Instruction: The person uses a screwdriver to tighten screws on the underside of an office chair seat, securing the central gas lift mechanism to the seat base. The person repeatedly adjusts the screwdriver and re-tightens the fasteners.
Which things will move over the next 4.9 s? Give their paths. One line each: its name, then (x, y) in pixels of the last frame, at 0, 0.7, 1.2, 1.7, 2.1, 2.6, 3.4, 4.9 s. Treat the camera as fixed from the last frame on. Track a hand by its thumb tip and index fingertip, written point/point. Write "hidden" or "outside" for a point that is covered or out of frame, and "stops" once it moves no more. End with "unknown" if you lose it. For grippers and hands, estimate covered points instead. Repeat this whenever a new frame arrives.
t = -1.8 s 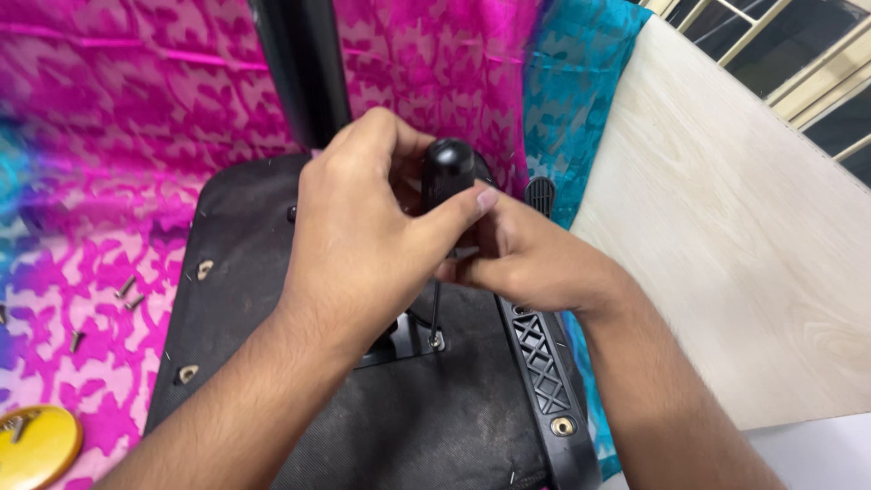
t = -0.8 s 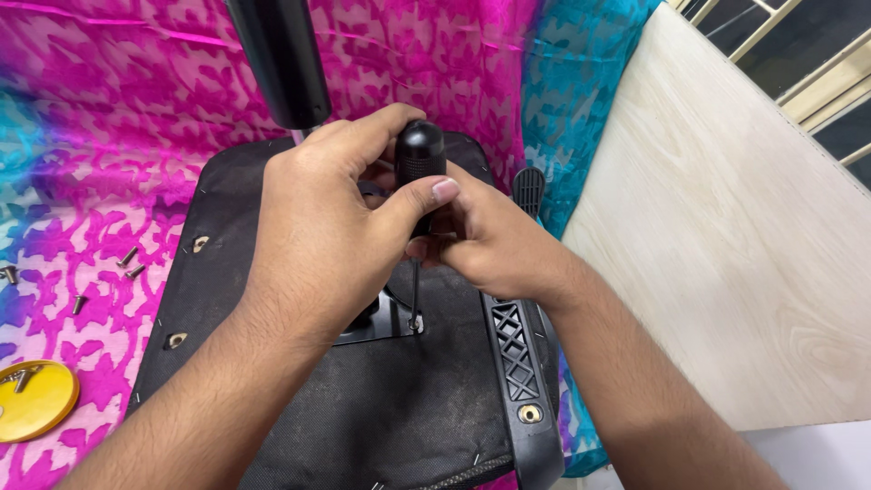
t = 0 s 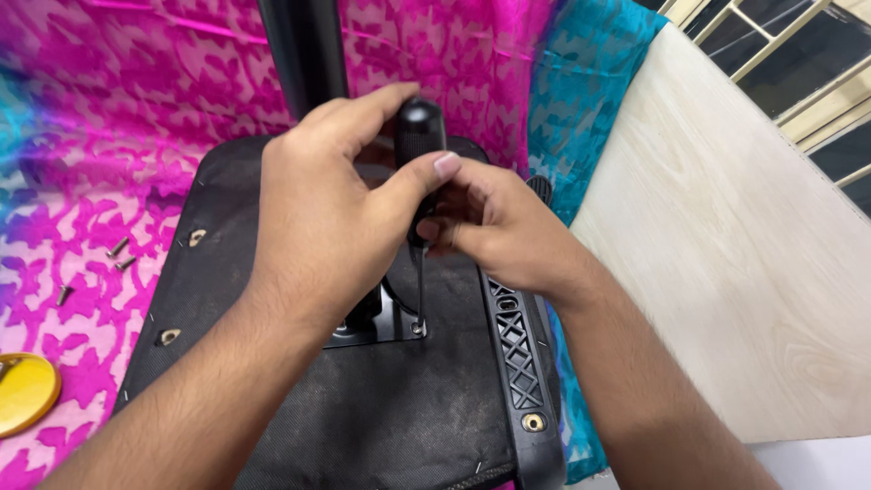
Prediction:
black-handled screwdriver: (419, 215) (418, 210) (420, 213) (409, 219) (420, 191) (414, 175) (420, 191) (423, 206)
left hand: (441, 159)/(411, 88) (443, 155)/(411, 93) (446, 166)/(406, 111) (444, 160)/(393, 143) (452, 171)/(420, 117) (430, 169)/(413, 91) (470, 179)/(414, 102) (463, 189)/(444, 138)
right hand: (442, 230)/(409, 192) (442, 230)/(410, 200) (436, 228)/(406, 206) (417, 243)/(395, 235) (430, 235)/(426, 205) (401, 241)/(390, 224) (422, 249)/(403, 235) (414, 264)/(407, 251)

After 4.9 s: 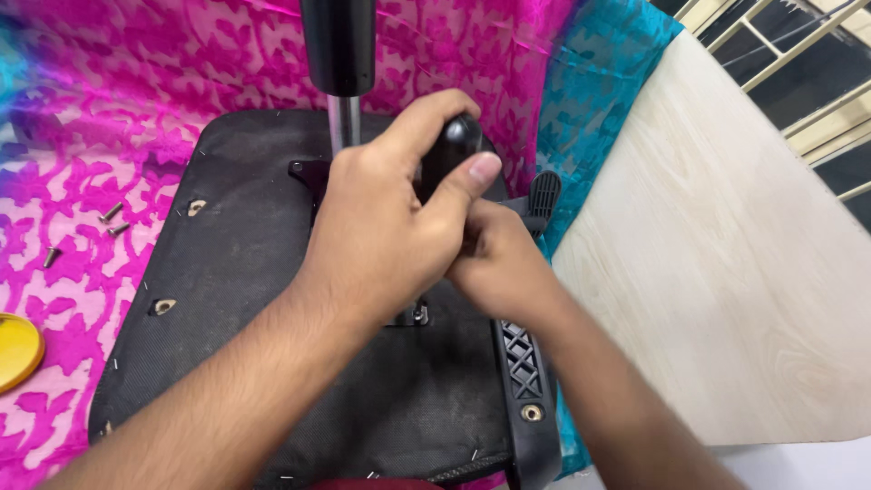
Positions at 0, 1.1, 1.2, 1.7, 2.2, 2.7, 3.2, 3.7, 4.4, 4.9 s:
black-handled screwdriver: (440, 184) (521, 251) (493, 272) (405, 320) (331, 348) (267, 353) (132, 323) (81, 337) (282, 371) (291, 372)
black office chair seat with gas lift: (361, 286) (348, 291) (343, 296) (350, 298) (339, 297) (332, 284) (349, 278) stops
medium silver screw: outside outside outside outside outside outside (1, 328) (23, 322) (220, 356) (246, 412)
left hand: (486, 165)/(469, 114) (368, 261)/(331, 216) (357, 281)/(327, 231) (295, 396)/(295, 363) (198, 442)/(201, 441) (122, 418)/(110, 414) outside (5, 338)/(5, 331) (217, 301)/(224, 304) (277, 266)/(284, 259)
right hand: (423, 245)/(417, 231) (515, 235)/(507, 236) (483, 257)/(475, 258) (408, 305)/(398, 301) (325, 332)/(327, 324) (270, 328)/(277, 316) (114, 286)/(132, 286) (41, 303)/(61, 315) (247, 349)/(252, 351) (264, 394)/(272, 393)

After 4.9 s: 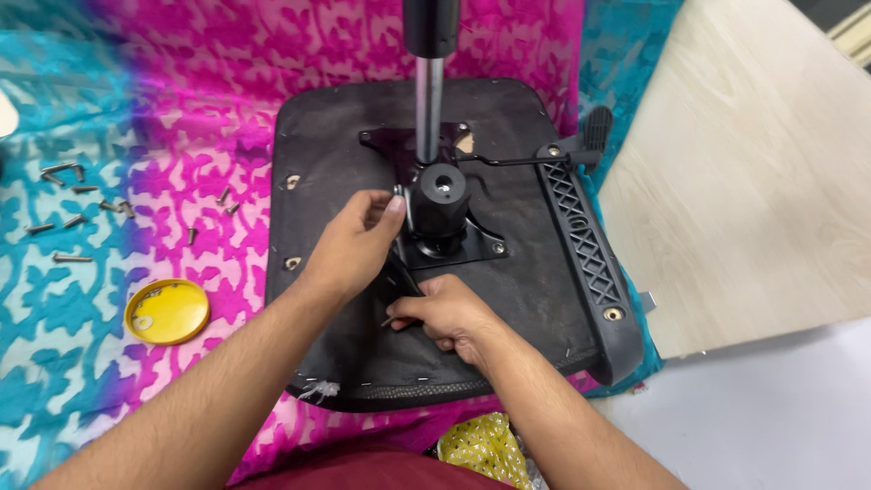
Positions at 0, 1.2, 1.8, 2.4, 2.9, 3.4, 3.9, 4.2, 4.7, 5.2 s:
black-handled screwdriver: (411, 293) (204, 274) (225, 237) (366, 261) (405, 270) (414, 271) (421, 254) (425, 248) (428, 238) (422, 233)
medium silver screw: (388, 321) (155, 313) stops
long silver screw: (72, 257) (79, 240) (187, 220) (317, 254) (371, 278) (381, 272) (390, 258) (389, 249) stops
left hand: (399, 201)/(393, 201) (106, 287)/(106, 254) (181, 204)/(182, 205) (320, 212)/(320, 232) (465, 100)/(425, 46) (464, 104)/(453, 103) (459, 103)/(446, 107) (457, 108)/(443, 107) (456, 103)/(439, 99) (459, 100)/(454, 97)
right hand: (394, 310)/(399, 311) (170, 277)/(185, 282) (185, 228)/(190, 236) (328, 255)/(334, 258) (378, 276)/(377, 274) (386, 273)/(386, 272) (398, 255)/(391, 255) (396, 242)/(393, 246) (405, 237)/(405, 241) (398, 235)/(399, 237)

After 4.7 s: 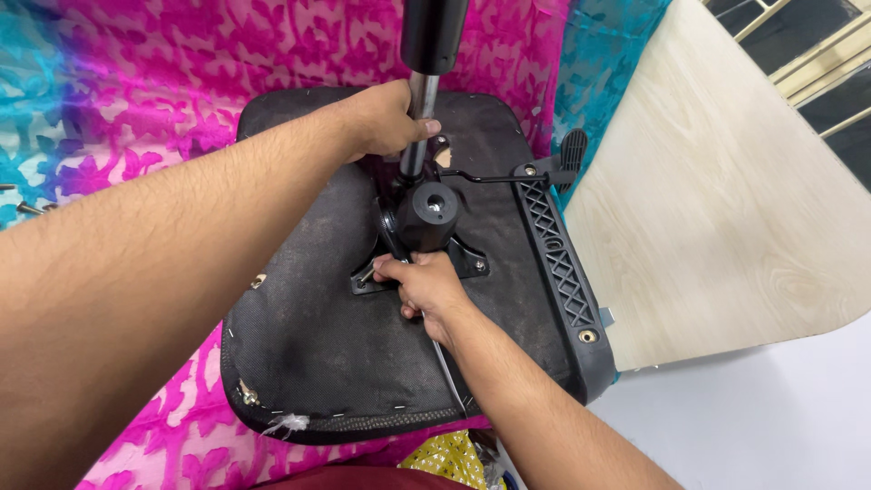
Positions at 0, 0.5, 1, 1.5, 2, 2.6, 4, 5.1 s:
black-handled screwdriver: (406, 265) (399, 260) (396, 260) (389, 276) (396, 280) (525, 297) (404, 125) (409, 130)
long silver screw: (367, 275) (357, 272) (359, 274) (348, 284) (347, 294) hidden hidden hidden
left hand: (439, 125)/(420, 117) (442, 122)/(436, 117) (447, 120)/(442, 113) (444, 124)/(437, 115) (357, 224)/(358, 208) (356, 282)/(354, 269) (355, 280)/(328, 235) (358, 284)/(342, 266)
right hand: (381, 264)/(380, 268) (373, 262)/(374, 264) (372, 261)/(378, 268) (358, 281)/(368, 284) (364, 286)/(373, 286) (494, 255)/(510, 287) (399, 127)/(422, 76) (397, 131)/(415, 92)

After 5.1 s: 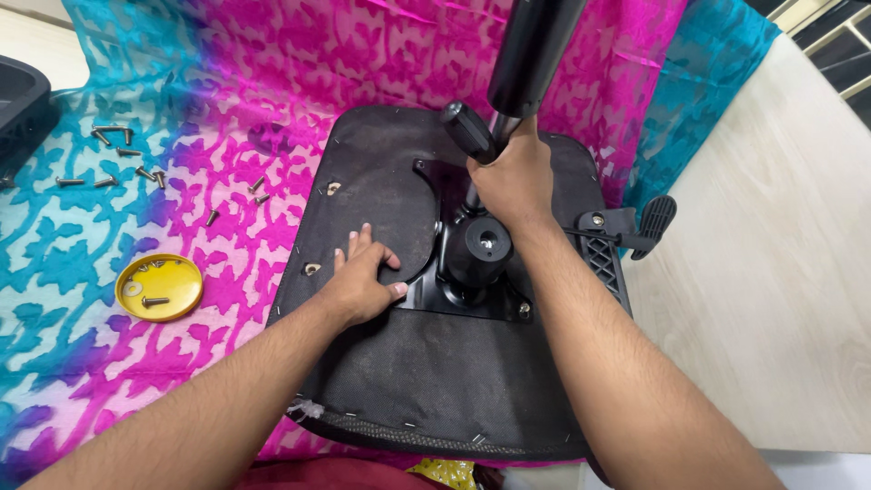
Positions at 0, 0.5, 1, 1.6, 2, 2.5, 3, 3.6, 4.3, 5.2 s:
black-handled screwdriver: (486, 152) (582, 147) (541, 185) (492, 189) (487, 184) (485, 184) (494, 186) (472, 182) (470, 186) (443, 198)
left hand: (404, 289)/(393, 268) (407, 292)/(402, 284) (409, 291)/(404, 287) (405, 289)/(400, 285) (389, 296)/(401, 282) (452, 97)/(458, 74) (558, 79)/(557, 73) (564, 74)/(558, 86) (561, 79)/(563, 86) (580, 65)/(558, 90)
right hand: (474, 152)/(499, 117) (526, 166)/(554, 176) (539, 129)/(552, 172) (469, 156)/(491, 185) (469, 146)/(490, 174) (460, 154)/(481, 179) (480, 146)/(497, 169) (448, 157)/(470, 181) (448, 162)/(470, 186) (409, 197)/(441, 202)

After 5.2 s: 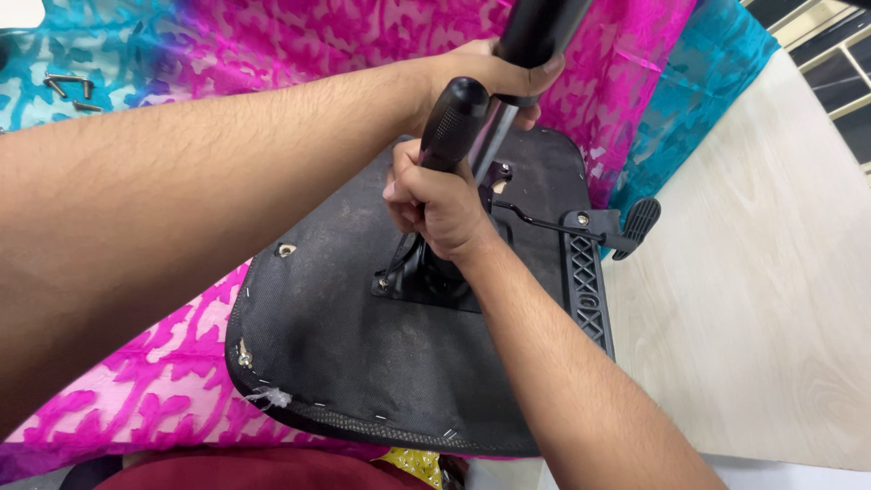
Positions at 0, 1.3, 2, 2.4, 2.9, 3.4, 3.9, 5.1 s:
black-handled screwdriver: (429, 188) (414, 183) (402, 179) (399, 171) (405, 175) (417, 183) (422, 171) (435, 150)
left hand: (577, 59)/(552, 85) (464, 98)/(459, 78) (452, 71)/(457, 47) (459, 76)/(448, 51) (456, 89)/(450, 50) (472, 107)/(480, 61) (487, 87)/(482, 37) (469, 33)/(504, 4)
right hand: (393, 185)/(426, 192) (405, 195)/(395, 177) (395, 189)/(383, 170) (394, 191)/(374, 159) (387, 191)/(385, 169) (411, 205)/(398, 169) (413, 187)/(410, 149) (411, 173)/(417, 139)

